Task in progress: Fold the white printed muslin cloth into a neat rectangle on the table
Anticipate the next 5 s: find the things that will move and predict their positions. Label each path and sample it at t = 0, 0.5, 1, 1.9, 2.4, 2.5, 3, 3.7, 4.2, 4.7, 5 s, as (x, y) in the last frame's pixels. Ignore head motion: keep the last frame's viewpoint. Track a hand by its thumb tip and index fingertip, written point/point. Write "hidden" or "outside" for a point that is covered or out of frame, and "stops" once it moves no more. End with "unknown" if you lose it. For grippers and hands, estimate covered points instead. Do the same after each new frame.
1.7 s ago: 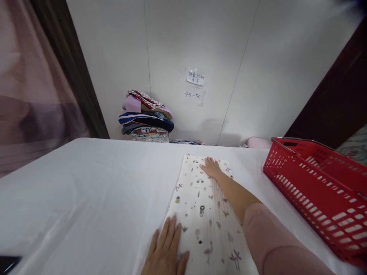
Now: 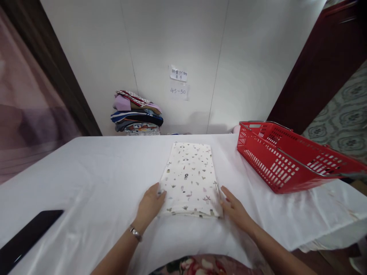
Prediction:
white printed muslin cloth: (191, 176) (189, 177) (164, 189) (167, 193) (166, 191) (167, 190) (166, 129) (168, 190) (164, 191) stops
left hand: (163, 191)/(158, 184) (158, 195)/(155, 187) (119, 191)/(114, 193) (118, 198)/(117, 195) (119, 196)/(120, 195) (117, 193)/(117, 193) (82, 142)/(83, 137) (99, 261)/(118, 241) (133, 195)/(131, 185) (129, 176)/(130, 174) (128, 174)/(128, 175)
right hand: (220, 201)/(220, 188) (218, 198)/(221, 186) (215, 181)/(213, 174) (176, 152)/(177, 143) (176, 145)/(176, 142) (178, 141)/(177, 139) (202, 120)/(205, 116) (219, 192)/(217, 191) (182, 193)/(178, 182) (183, 196)/(178, 185) unknown

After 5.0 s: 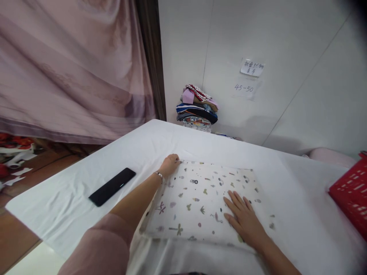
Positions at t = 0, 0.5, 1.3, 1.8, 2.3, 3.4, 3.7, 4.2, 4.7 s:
left hand: (179, 162)/(179, 162) (177, 160)/(175, 162) (194, 175)/(194, 165) (193, 174)/(192, 163) (193, 174)/(192, 162) (188, 186)/(185, 173) (155, 208)/(150, 198) (161, 202)/(156, 195) (162, 189)/(163, 187)

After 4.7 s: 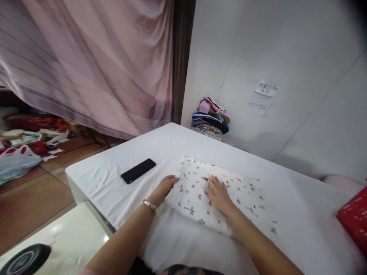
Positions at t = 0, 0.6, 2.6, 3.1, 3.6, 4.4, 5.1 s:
white printed muslin cloth: (219, 196) (213, 195) (202, 195) (215, 184) (212, 178) (214, 179) (221, 185)
right hand: (207, 188)/(208, 179) (207, 173)/(211, 166) (252, 178)/(256, 174) (257, 180)/(265, 177) (268, 225)/(273, 219) (267, 234)/(268, 234) (267, 242)/(276, 263)

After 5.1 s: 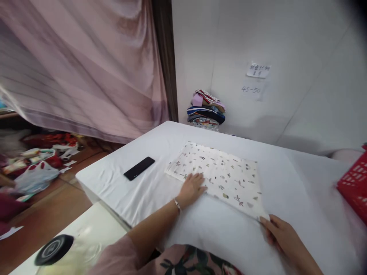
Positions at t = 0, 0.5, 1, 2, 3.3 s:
white printed muslin cloth: (218, 172) (217, 175) (213, 169) (211, 168) (211, 168)
left hand: (206, 188)/(206, 180) (168, 168)/(166, 170) (170, 167)/(168, 164) (190, 167)/(188, 159) (190, 168)/(187, 159)
right hand: (260, 216)/(269, 233) (263, 211)/(265, 206) (224, 202)/(226, 190) (229, 155)/(229, 152) (214, 157)/(216, 151)

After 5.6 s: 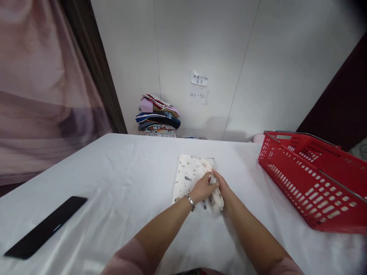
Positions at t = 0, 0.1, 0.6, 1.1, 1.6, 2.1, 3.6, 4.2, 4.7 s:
white printed muslin cloth: (196, 180) (196, 179) (199, 175) (199, 179) (198, 178) (198, 180) (171, 184) stops
left hand: (217, 185)/(213, 175) (213, 188)/(210, 178) (205, 194)/(205, 184) (201, 207)/(207, 194) (192, 201)/(203, 195) (174, 204)/(181, 189) unknown
right hand: (212, 170)/(204, 176) (210, 171)/(204, 174) (213, 168)/(211, 163) (212, 173)/(216, 166) (217, 195)/(220, 182) (219, 200)/(222, 188) (208, 176)/(205, 176) (204, 174)/(205, 179) (204, 175)/(205, 180)

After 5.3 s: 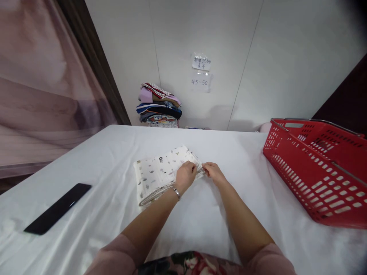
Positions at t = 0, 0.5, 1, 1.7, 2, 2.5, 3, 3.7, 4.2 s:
left hand: (195, 167)/(196, 171) (197, 168)/(197, 170) (199, 167)/(200, 165) (195, 170)/(199, 166) (196, 171)/(199, 166) (194, 166)/(197, 160) (193, 167)/(196, 160) (197, 172)/(199, 168) (194, 181)/(199, 171)
right hand: (202, 164)/(204, 169) (202, 164)/(204, 169) (201, 163)/(204, 169) (201, 171)/(205, 174) (202, 167)/(205, 171) (200, 172)/(206, 176) (199, 174)/(204, 178) (201, 162)/(201, 169) (200, 166)/(202, 168)

